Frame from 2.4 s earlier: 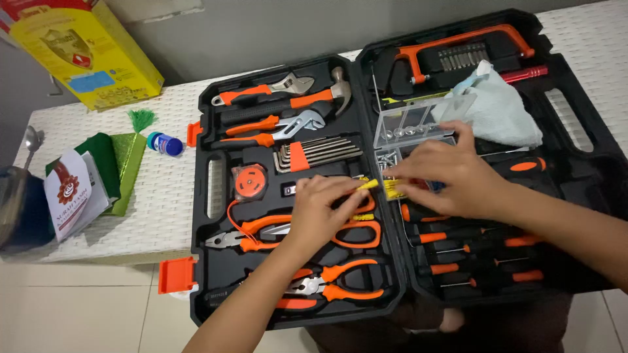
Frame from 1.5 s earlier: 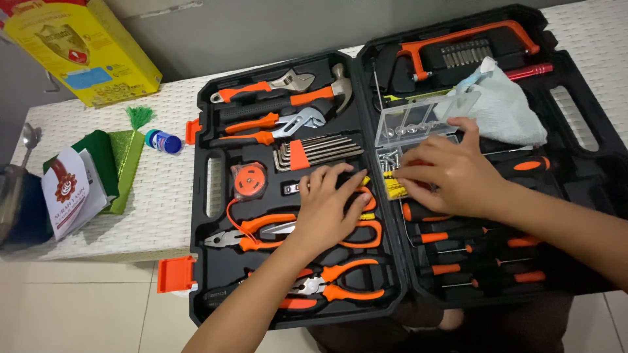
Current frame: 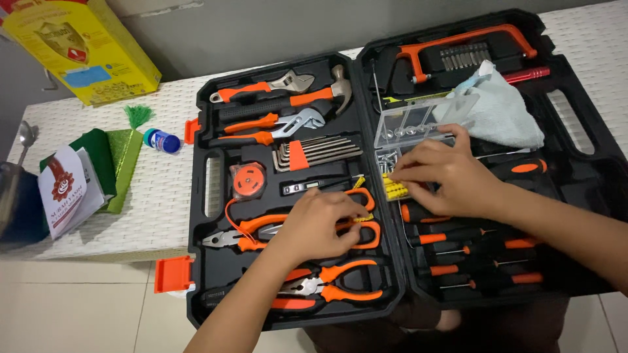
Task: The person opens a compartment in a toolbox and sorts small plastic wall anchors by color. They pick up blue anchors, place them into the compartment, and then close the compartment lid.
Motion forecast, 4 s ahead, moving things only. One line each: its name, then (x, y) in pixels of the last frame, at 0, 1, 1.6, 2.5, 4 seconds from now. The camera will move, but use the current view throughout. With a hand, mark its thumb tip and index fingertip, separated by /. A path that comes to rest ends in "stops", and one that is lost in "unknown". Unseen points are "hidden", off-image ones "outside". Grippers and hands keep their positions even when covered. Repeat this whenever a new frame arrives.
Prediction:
yellow wall anchor: (359, 181) (359, 181) (371, 185) (390, 191) hidden
left hand: (357, 229)/(365, 215) (363, 193)/(363, 172) (360, 189)/(361, 180) (377, 198)/(378, 183) (389, 215)/(388, 169)
right hand: (402, 180)/(398, 181) (403, 168)/(402, 164) (399, 169)/(394, 169) (396, 194)/(385, 183) (427, 190)/(407, 158)

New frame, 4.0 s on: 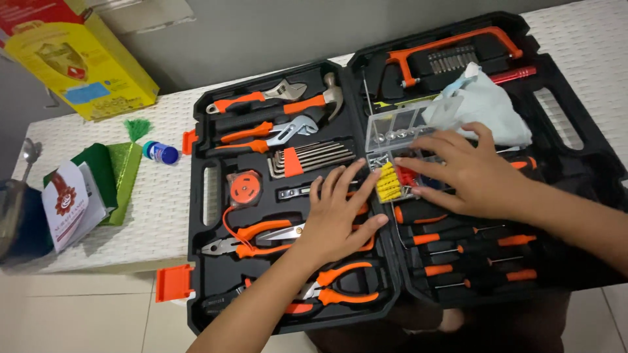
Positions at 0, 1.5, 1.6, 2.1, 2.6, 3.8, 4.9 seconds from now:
left hand: (382, 217)/(380, 173) (392, 232)/(393, 192) (393, 231)/(393, 191) (390, 227)/(391, 193) (388, 225)/(390, 194) (391, 232)/(397, 208) (391, 231)/(398, 208)
right hand: (419, 192)/(398, 161) (422, 171)/(415, 170) (424, 168)/(418, 164) (422, 159)/(422, 146) (422, 160)/(417, 155) (418, 169)/(422, 166) (418, 172)/(418, 171)

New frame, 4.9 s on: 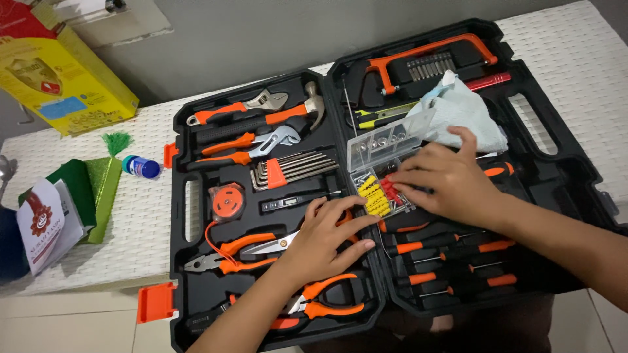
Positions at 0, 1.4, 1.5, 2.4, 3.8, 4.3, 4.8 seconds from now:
red wall anchor: hidden hidden hidden hidden hidden (398, 162) (390, 177)
right hand: (396, 182)/(396, 182) (393, 180)/(392, 179) (393, 182)/(392, 180) (404, 175)/(395, 173) (400, 162)/(386, 165) (408, 164)/(400, 156) (403, 183)/(399, 180)

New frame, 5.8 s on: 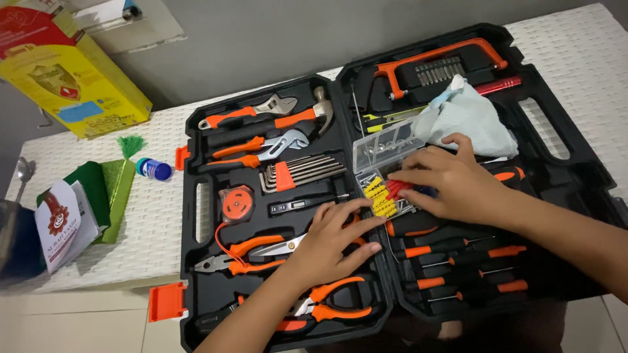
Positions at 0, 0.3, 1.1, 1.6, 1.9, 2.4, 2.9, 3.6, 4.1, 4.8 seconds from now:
left hand: (377, 247)/(386, 218) (378, 248)/(385, 220) (377, 247)/(385, 218) (377, 247)/(385, 218) (378, 247)/(386, 218) (378, 247)/(385, 218) (378, 247)/(386, 219) (376, 241)/(385, 219) (375, 241)/(384, 220) (389, 238)/(386, 204)
right hand: (402, 192)/(396, 178) (399, 190)/(398, 188) (412, 195)/(403, 179) (405, 191)/(400, 183) (404, 195)/(403, 188) (403, 195)/(405, 187) (399, 187)/(400, 183) (428, 194)/(422, 191) (419, 203)/(405, 197) (419, 208)/(416, 200)

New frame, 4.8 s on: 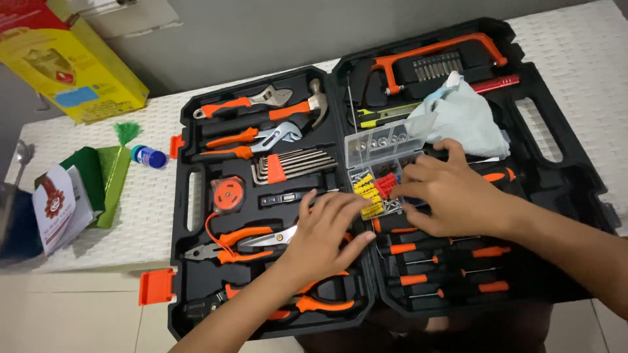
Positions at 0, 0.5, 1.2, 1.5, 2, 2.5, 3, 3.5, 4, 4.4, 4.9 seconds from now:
bunch of blue wall anchors: (410, 187) (410, 187) (410, 187) (410, 187) (376, 213) (376, 206) (373, 202) (375, 206) (376, 206) (385, 218) (380, 211)
left hand: (372, 235)/(371, 201) (393, 217)/(381, 169) (353, 196)/(354, 179) (370, 206)/(384, 200) (373, 207)/(398, 199) (375, 212)/(390, 194) (369, 206)/(385, 191) (372, 214)/(387, 194) (373, 214)/(387, 194) (377, 217)/(397, 204) (375, 216)/(389, 198)
right hand: (405, 206)/(403, 197) (434, 207)/(412, 166) (414, 191)/(418, 183) (414, 180)/(418, 175) (419, 194)/(422, 179) (419, 201)/(417, 184) (414, 191)/(414, 180) (413, 188)/(415, 182) (415, 187)/(414, 178) (402, 209)/(398, 198) (415, 195)/(414, 187)

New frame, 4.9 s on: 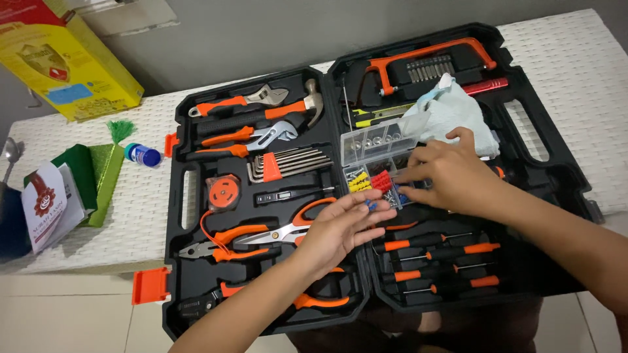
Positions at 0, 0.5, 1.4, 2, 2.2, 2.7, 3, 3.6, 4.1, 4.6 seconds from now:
bunch of blue wall anchors: (371, 206) (378, 211) (375, 210) (379, 218) (374, 214) (374, 216) stops
left hand: (366, 208)/(379, 192) (371, 211)/(389, 198) (366, 207)/(388, 197) (370, 210)/(392, 206) (366, 205)/(390, 200) (367, 207)/(386, 197) (369, 207)/(390, 199) stops
right hand: (404, 190)/(404, 183) (409, 188)/(407, 179) (413, 208)/(408, 202) (394, 219)/(381, 206) (412, 189)/(410, 182) (407, 198)/(409, 190) (402, 189)/(398, 181) (412, 184)/(404, 181) (402, 188)/(400, 181) (404, 189)/(404, 183)

